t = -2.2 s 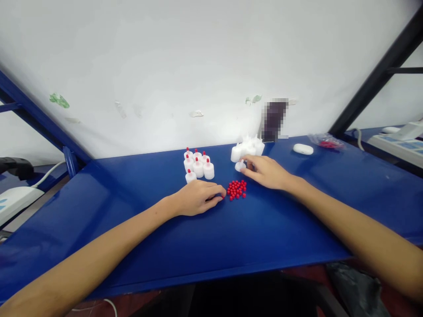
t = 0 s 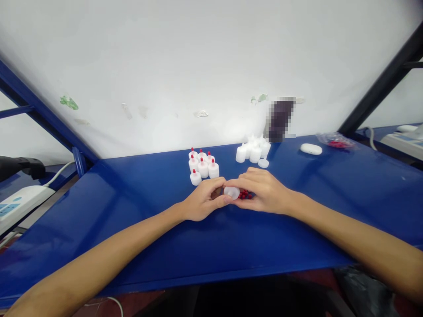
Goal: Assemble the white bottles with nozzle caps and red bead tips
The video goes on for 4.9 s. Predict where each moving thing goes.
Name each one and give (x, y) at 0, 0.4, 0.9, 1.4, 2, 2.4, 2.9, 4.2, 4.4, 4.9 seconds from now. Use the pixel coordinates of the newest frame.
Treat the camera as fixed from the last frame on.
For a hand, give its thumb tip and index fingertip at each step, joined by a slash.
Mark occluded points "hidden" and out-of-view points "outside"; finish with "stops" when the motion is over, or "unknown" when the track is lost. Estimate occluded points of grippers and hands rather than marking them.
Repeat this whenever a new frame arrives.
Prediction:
white nozzle cap: (231, 192) (234, 195) (231, 195) (188, 165) (194, 174) stops
white nozzle cap: (264, 163) (264, 163) (264, 163) (264, 163) (262, 163) (256, 168) (251, 166) (242, 185) (241, 186) (240, 190)
red bead tip: hidden hidden (228, 199) (187, 161) (192, 167) stops
red bead tip: hidden hidden hidden hidden hidden hidden (236, 195) (228, 184) stops
left hand: (234, 198)/(228, 198) (236, 205)/(233, 200) (235, 207)/(232, 190) (194, 163)/(185, 170) (193, 166)/(188, 168) (232, 202)/(238, 198) (232, 202)/(236, 198) (228, 187)/(228, 185) stops
right hand: (232, 199)/(226, 186) (234, 199)/(238, 197) (230, 204)/(229, 194) (266, 149)/(270, 152) (265, 159)/(270, 166) (255, 164)/(264, 169) (252, 168)/(250, 167) (233, 190)/(246, 186) (232, 191)/(244, 185) (231, 195)/(241, 187)

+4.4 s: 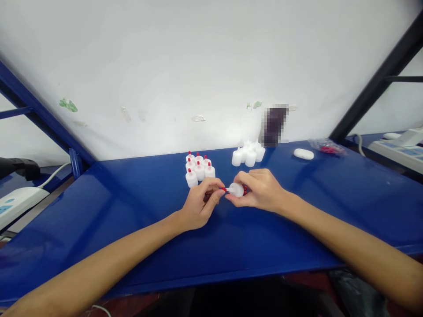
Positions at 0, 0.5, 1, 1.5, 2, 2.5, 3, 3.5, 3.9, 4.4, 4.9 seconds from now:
white nozzle cap: (235, 189) (234, 193) (238, 190) (230, 190) (229, 187) (228, 192) (202, 188) (202, 186) stops
white nozzle cap: hidden hidden hidden hidden hidden hidden hidden (256, 149) (237, 173) (238, 169) (237, 176)
red bead tip: (224, 189) (224, 190) (226, 191) (224, 191) (222, 191) (220, 191) (200, 184) (202, 182) stops
left hand: (221, 192)/(223, 190) (221, 193)/(223, 191) (224, 195)/(226, 194) (220, 187)/(219, 195) (218, 183)/(211, 197) (218, 192)/(214, 201) (198, 187)/(197, 187) (210, 191)/(212, 189) (223, 203)/(231, 197) (223, 202)/(225, 201) (227, 207)/(218, 208)
right hand: (227, 195)/(239, 189) (226, 198)/(235, 190) (229, 195)/(237, 188) (229, 198)/(226, 187) (225, 198)/(230, 187) (227, 200)/(228, 196) (254, 153)/(255, 153) (253, 149)/(251, 149) (240, 171)/(236, 168) (239, 174)/(238, 169) (234, 181)/(237, 177)

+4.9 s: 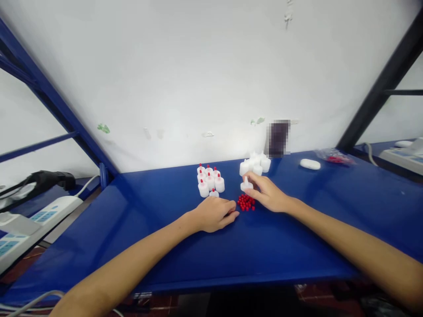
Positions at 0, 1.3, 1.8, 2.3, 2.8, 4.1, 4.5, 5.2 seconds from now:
white nozzle cap: (246, 185) (242, 192) (240, 193) (239, 190) (240, 195) (201, 181) (208, 185) (214, 191)
red bead tip: hidden (227, 192) (226, 194) (228, 193) (231, 196) (202, 176) (208, 181) (213, 186)
left hand: (238, 214)/(229, 215) (226, 196)/(228, 193) (227, 199)/(229, 194) (226, 196)/(230, 195) (230, 199)/(227, 205) (205, 181)/(197, 190) (209, 185)/(204, 188) (238, 210)/(236, 219)
right hand: (243, 189)/(246, 186) (241, 200)/(242, 190) (240, 200)/(241, 191) (240, 199)/(234, 184) (241, 204)/(231, 192) (262, 166)/(258, 157) (261, 170)/(258, 162) (256, 174)/(257, 166)

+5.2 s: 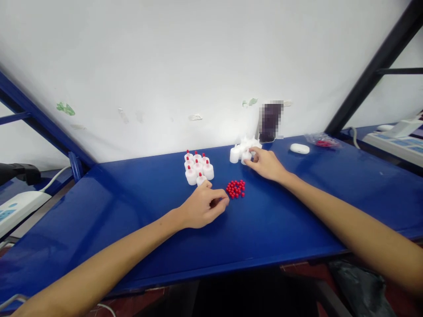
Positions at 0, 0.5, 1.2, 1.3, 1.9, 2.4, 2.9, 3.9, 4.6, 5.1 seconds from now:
white nozzle cap: (247, 157) (245, 155) (236, 163) (233, 169) (227, 181) (225, 178) (226, 177) (223, 186) (192, 166) (196, 167)
red bead tip: hidden (228, 187) hidden hidden hidden (215, 178) (217, 178) hidden hidden (196, 162)
left hand: (226, 198)/(224, 207) (222, 195)/(228, 191) (228, 202)/(219, 204) (228, 205)/(218, 209) (221, 191)/(216, 196) (213, 179)/(215, 176) (216, 182)/(219, 179) (215, 189)/(212, 199) (194, 170)/(192, 169) (195, 171)/(198, 167)
right hand: (246, 161)/(247, 153) (242, 162)/(241, 152) (239, 170)/(233, 161) (237, 176)/(230, 167) (233, 186)/(221, 179) (229, 184)/(224, 172) (231, 184)/(224, 172) (227, 193)/(217, 183) (249, 156)/(243, 150) (250, 160)/(252, 157)

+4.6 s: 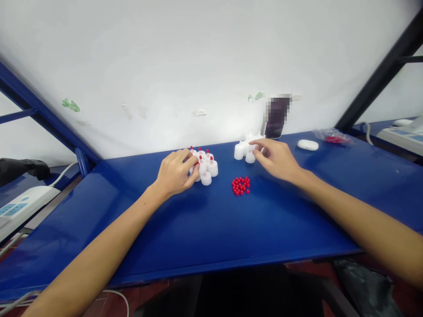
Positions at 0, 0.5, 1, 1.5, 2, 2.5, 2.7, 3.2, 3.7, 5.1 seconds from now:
white nozzle cap: (250, 157) (250, 157) (248, 161) (249, 154) (247, 153) (244, 156) (240, 163) (234, 173) (231, 173) (229, 179)
red bead tip: hidden hidden hidden (237, 192) (234, 197) (230, 201) (227, 192) (222, 176) (220, 173) (219, 180)
left hand: (198, 166)/(195, 165) (199, 167)/(201, 163) (225, 199)/(236, 200) (230, 199)/(238, 193) (231, 200)/(234, 200) (228, 203)/(229, 203) (226, 193)/(227, 192) (221, 179)/(223, 177) (220, 174)/(221, 174) (219, 182)/(214, 193)
right hand: (254, 152)/(248, 145) (255, 156)/(257, 153) (248, 167)/(249, 160) (248, 161)/(248, 155) (247, 161)/(242, 149) (245, 163)/(236, 150) (244, 170)/(229, 159) (239, 175)/(233, 170) (235, 178)/(230, 163) (231, 189)/(226, 176)

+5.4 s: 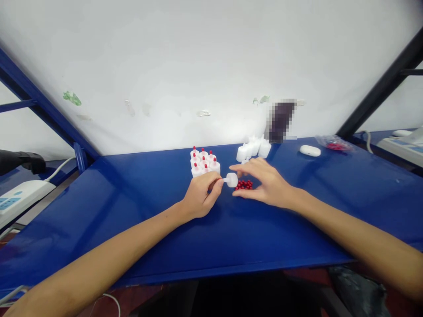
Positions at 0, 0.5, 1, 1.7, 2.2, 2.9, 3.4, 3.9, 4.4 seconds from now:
white nozzle cap: (231, 180) (215, 183) (217, 180) (217, 180) (217, 180) (217, 180) (217, 180) hidden hidden
white nozzle cap: (245, 162) (245, 162) (245, 162) (250, 166) (252, 165) (253, 159) (245, 169) (252, 178) (237, 189)
red bead tip: hidden hidden hidden (239, 194) (239, 193) (233, 194) (229, 193) (225, 191) (220, 188)
left hand: (222, 181)/(219, 190) (225, 185)/(216, 193) (231, 198)/(228, 204) (232, 201)/(239, 196) (231, 201)/(238, 196) (231, 201)/(232, 201) (234, 199)/(220, 206) (227, 177)/(215, 198) (228, 174)/(219, 192)
right hand: (236, 189)/(232, 171) (254, 160)/(254, 162) (247, 168)/(248, 162) (247, 169)/(248, 164) (248, 169)/(248, 162) (248, 167)/(242, 158) (242, 177)/(234, 160) (245, 187)/(237, 175) (236, 195)/(232, 186)

